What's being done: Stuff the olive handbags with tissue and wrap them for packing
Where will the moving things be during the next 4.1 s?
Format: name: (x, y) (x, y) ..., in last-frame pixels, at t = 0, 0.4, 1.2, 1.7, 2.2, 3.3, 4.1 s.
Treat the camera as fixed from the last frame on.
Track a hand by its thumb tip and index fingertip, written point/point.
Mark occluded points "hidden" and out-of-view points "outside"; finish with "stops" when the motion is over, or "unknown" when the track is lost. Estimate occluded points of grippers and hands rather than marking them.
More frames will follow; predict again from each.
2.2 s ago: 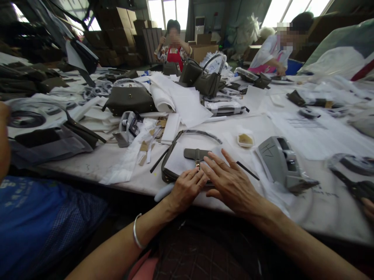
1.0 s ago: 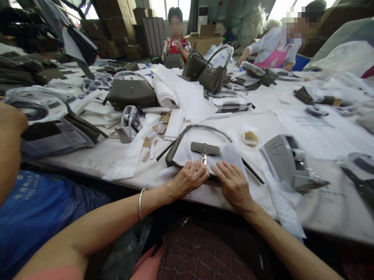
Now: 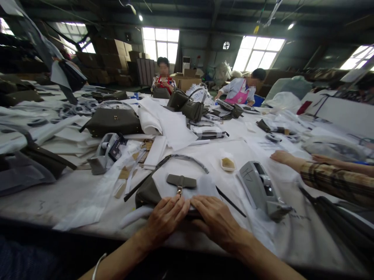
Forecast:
olive handbag with tissue-covered flap: (177, 193) (177, 191) (177, 187) (175, 178) (181, 186) (184, 189) (182, 191)
translucent wrapping strip: (207, 185) hidden hidden hidden hidden hidden (211, 176)
left hand: (181, 211)/(190, 202) (174, 214)/(185, 206) (168, 204)/(181, 196) (167, 192)/(175, 179) (182, 202)/(191, 193) (190, 215)/(198, 204) (190, 219)/(199, 208)
right hand: (198, 208)/(192, 200) (225, 168)/(228, 161) (224, 189)/(222, 185) (207, 204)/(206, 192) (192, 238)/(189, 218) (196, 172)/(198, 170) (201, 156)/(206, 161)

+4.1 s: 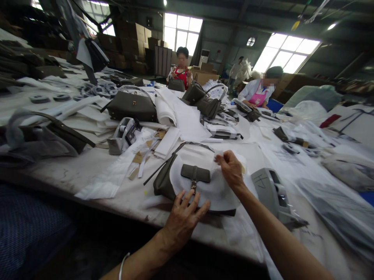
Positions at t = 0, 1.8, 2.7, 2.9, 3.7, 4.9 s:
flat white foam pad: (168, 142) hidden (207, 191) (206, 191) (199, 190) (197, 188)
translucent wrapping strip: (225, 175) (232, 189) stops
right hand: (218, 154)/(222, 159) (208, 197)/(198, 191) (233, 172)/(233, 171) (224, 178)/(222, 176) (217, 196)/(209, 194) (222, 207)/(218, 209)

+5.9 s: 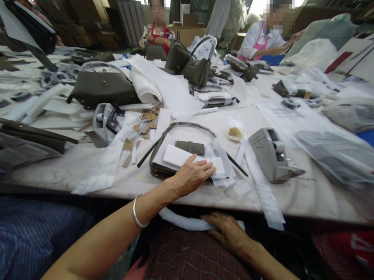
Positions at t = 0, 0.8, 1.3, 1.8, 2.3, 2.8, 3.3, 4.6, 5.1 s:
olive handbag with tissue-covered flap: (188, 159) (189, 153) (189, 154) (187, 152) (187, 153) stops
flat white foam pad: (193, 161) (190, 151) (193, 153) (190, 151) (190, 152) (187, 148) (188, 156) (184, 154) (185, 154)
white foam tube: (198, 224) hidden hidden (158, 171) (169, 170) (159, 172) stops
translucent wrapping strip: (220, 162) (220, 162) (220, 162) (220, 162) (220, 162) (217, 190) (209, 192) (209, 165) (211, 163)
left hand: (206, 174)/(215, 171) (202, 164)/(211, 163) (203, 163)/(213, 161) (200, 168)/(210, 161) (206, 168)/(211, 162) (203, 162)/(209, 155) (203, 171)/(208, 166) stops
right hand: (209, 228)/(202, 218) (193, 177)/(189, 179) (203, 174)/(197, 174) (198, 177)/(194, 179) (220, 177)/(225, 171) (215, 197)/(213, 199) (218, 199)/(219, 202) (210, 157)/(209, 155) (205, 149)/(209, 140)

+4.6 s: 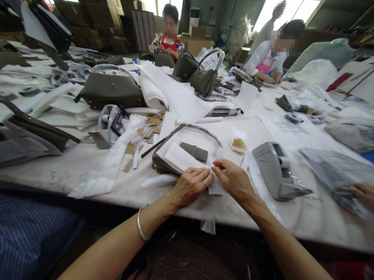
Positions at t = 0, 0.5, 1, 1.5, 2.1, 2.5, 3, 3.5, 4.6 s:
translucent wrapping strip: (215, 177) (216, 175) (216, 174) (217, 173) (215, 170) (215, 172) (217, 177) stops
right hand: (215, 168)/(214, 166) (209, 159)/(214, 150) (212, 157)/(213, 152) (212, 155)/(212, 151) (214, 157)/(216, 156) (214, 158)/(215, 157) (214, 160)/(214, 159) (214, 162)/(211, 161) (218, 169)/(216, 167)

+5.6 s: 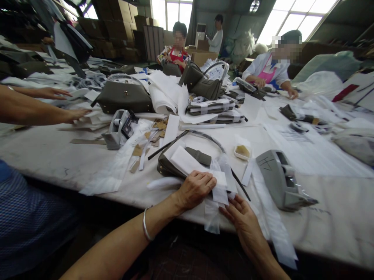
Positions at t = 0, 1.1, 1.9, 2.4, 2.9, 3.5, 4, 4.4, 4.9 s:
translucent wrapping strip: (220, 189) (219, 191) (216, 189) (216, 185) (214, 181) (212, 186) (217, 174) stops
left hand: (212, 187)/(215, 182) (212, 188)/(214, 184) (213, 189)/(218, 186) (210, 191)/(215, 190) (209, 186)/(212, 185) (214, 198)/(211, 189) (208, 178)/(209, 180) (214, 192)/(217, 185) (214, 190)/(218, 186)
right hand: (227, 200)/(233, 194) (220, 221)/(209, 211) (220, 199)/(214, 199) (221, 199)/(215, 200) (212, 224)/(203, 231) (217, 189)/(213, 193) (212, 176)/(217, 181) (212, 173)/(216, 177) (322, 191)/(322, 190)

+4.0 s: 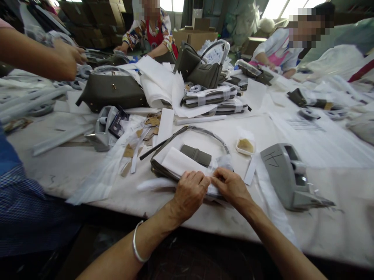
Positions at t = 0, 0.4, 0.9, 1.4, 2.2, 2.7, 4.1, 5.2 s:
olive handbag with tissue-covered flap: (189, 167) (190, 168) (188, 169) (191, 168) (191, 170) (188, 169) (188, 171) (204, 193)
flat white foam pad: (191, 166) (192, 166) (191, 168) (193, 168) (194, 169) (190, 168) (186, 168) (214, 190)
translucent wrapping strip: (216, 176) (217, 173) (218, 175) (221, 176) (216, 177) (215, 181) (217, 170) (238, 184)
piece of clear tape: hidden hidden hidden (309, 183) (270, 212) (211, 178) hidden hidden
left hand: (206, 182)/(206, 184) (213, 197)/(216, 190) (212, 196)/(217, 190) (213, 196)/(217, 190) (213, 199)/(215, 192) (214, 198)/(216, 191) (180, 164)/(176, 157) (183, 174)/(183, 178)
right hand: (211, 177)/(215, 183) (210, 174)/(214, 178) (340, 195)/(339, 192) (315, 183)/(309, 185) (275, 209)/(275, 213) (216, 181)/(217, 180) (198, 184)/(196, 181) (188, 206)/(189, 195)

